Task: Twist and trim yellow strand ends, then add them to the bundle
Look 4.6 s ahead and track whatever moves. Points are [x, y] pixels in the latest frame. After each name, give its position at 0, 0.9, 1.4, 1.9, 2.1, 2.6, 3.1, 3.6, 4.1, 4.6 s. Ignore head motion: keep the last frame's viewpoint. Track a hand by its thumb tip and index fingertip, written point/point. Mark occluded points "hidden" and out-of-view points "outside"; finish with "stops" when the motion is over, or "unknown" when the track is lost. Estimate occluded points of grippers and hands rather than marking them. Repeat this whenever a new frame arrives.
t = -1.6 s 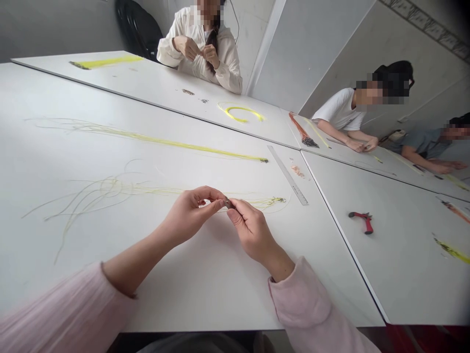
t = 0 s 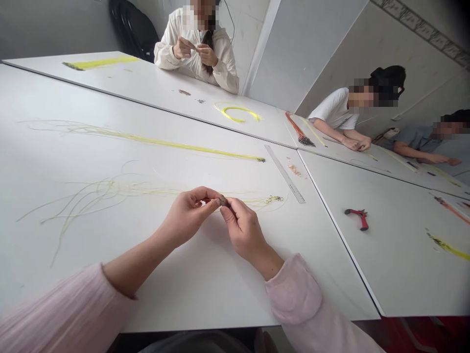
small red-handled pliers: [225, 202] [225, 203] [226, 204] [241, 199] [238, 204] [239, 204] [241, 204] [244, 203] [234, 205] [238, 204]
thin yellow strand: [220, 200] [220, 201] [221, 202] [228, 203] [227, 207] [228, 209] [226, 206] [228, 205] [225, 203] [226, 201]
left hand: [223, 199]/[224, 205] [224, 199]/[223, 206] [224, 201]/[223, 208] [227, 201]/[225, 209] [229, 205]/[230, 214] [230, 207]/[231, 215] [229, 204]/[231, 213] [227, 205]/[226, 209] [226, 203]/[225, 206] [226, 200]/[229, 205]
right hand: [225, 209]/[215, 206] [225, 210]/[218, 213] [226, 211]/[220, 213] [233, 205]/[229, 198] [232, 210]/[227, 205] [232, 208]/[232, 212] [232, 207]/[232, 210] [235, 205]/[236, 210] [222, 209]/[226, 216] [227, 207]/[228, 211]

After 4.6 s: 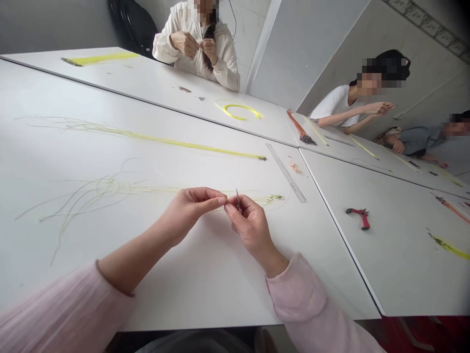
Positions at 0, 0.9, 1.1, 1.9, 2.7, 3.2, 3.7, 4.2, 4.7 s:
small red-handled pliers: [239, 203] [225, 204] [223, 202] [221, 204] [240, 200] [244, 203] [246, 201] [240, 204] [226, 203]
left hand: [227, 198]/[229, 203] [225, 198]/[220, 205] [225, 199]/[219, 206] [223, 202]/[218, 207] [225, 195]/[225, 199] [228, 203]/[230, 208] [227, 196]/[229, 199] [227, 197]/[226, 202] [223, 197]/[221, 203]
right hand: [227, 205]/[228, 209] [225, 204]/[218, 217] [223, 205]/[213, 210] [223, 205]/[210, 204] [229, 205]/[227, 200] [231, 203]/[234, 211] [228, 203]/[231, 207] [224, 204]/[226, 209] [227, 206]/[215, 208]

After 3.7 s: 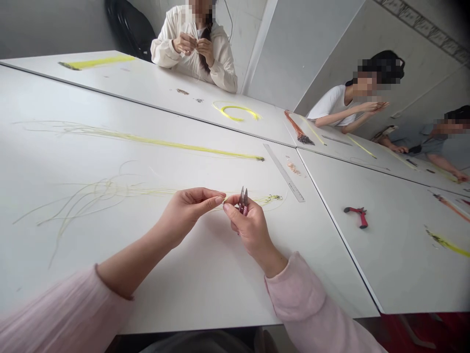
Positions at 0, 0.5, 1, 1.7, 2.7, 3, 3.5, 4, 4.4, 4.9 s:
small red-handled pliers: [244, 202] [238, 205] [223, 204] [223, 204] [237, 202] [243, 205] [241, 201] [240, 205] [238, 206] [243, 203]
left hand: [225, 198]/[227, 200] [224, 198]/[224, 203] [221, 199]/[219, 205] [221, 202]/[219, 206] [225, 202]/[229, 207] [226, 207]/[232, 213] [224, 199]/[229, 204] [226, 203]/[225, 207] [227, 205]/[223, 211] [227, 202]/[228, 203]
right hand: [226, 204]/[229, 208] [222, 206]/[224, 211] [224, 208]/[213, 209] [224, 208]/[214, 213] [228, 207]/[224, 203] [229, 205]/[231, 213] [226, 204]/[230, 211] [223, 210]/[229, 214] [222, 214]/[227, 217] [225, 206]/[230, 211]

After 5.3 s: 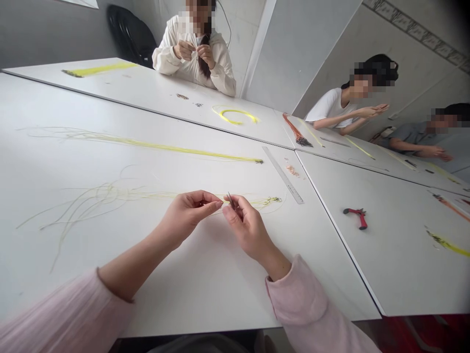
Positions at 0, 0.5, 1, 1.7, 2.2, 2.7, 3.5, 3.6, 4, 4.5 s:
right hand: [227, 209]/[224, 203] [225, 213]/[219, 211] [224, 214]/[217, 212] [224, 213]/[220, 216] [225, 212]/[221, 217] [225, 212]/[222, 219] [225, 207]/[231, 215] stops

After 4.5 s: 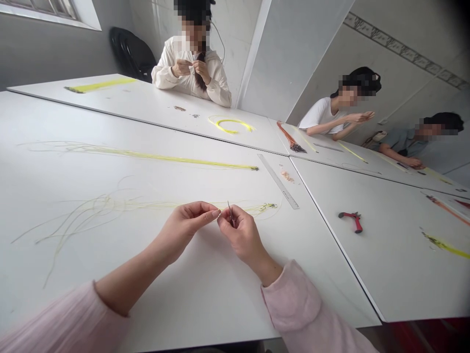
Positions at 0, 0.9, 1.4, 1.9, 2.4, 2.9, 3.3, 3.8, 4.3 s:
small red-handled pliers: [232, 215] [218, 215] [219, 215] [219, 213] [219, 215] [219, 214] [217, 215] [225, 209] [229, 211]
right hand: [219, 218]/[226, 225] [220, 220]/[213, 223] [220, 221]/[214, 225] [220, 220]/[217, 224] [218, 222]/[215, 225] [219, 220]/[217, 224] [218, 221]/[215, 225] [216, 214]/[218, 216] [218, 214]/[224, 221]

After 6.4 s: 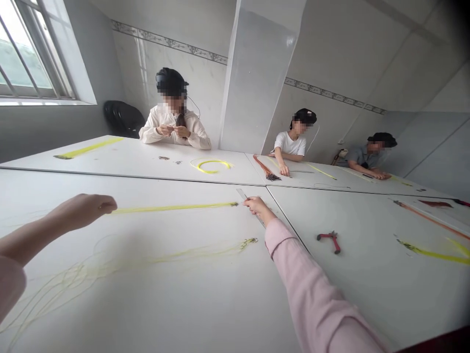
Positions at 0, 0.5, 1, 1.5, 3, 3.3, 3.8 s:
small red-handled pliers: [249, 201] [246, 200] [258, 211] [263, 232] [302, 175] [218, 230] [219, 249]
thin yellow strand: [176, 206] [163, 208] hidden hidden hidden hidden hidden
thin yellow strand: hidden hidden hidden [185, 248] [223, 217] [193, 241] [202, 256]
right hand: [245, 199]/[245, 198] [238, 202]/[240, 202] [251, 214]/[252, 212] [258, 236]/[257, 233] [296, 193]/[302, 191] [207, 243]/[211, 245] [206, 257]/[211, 261]

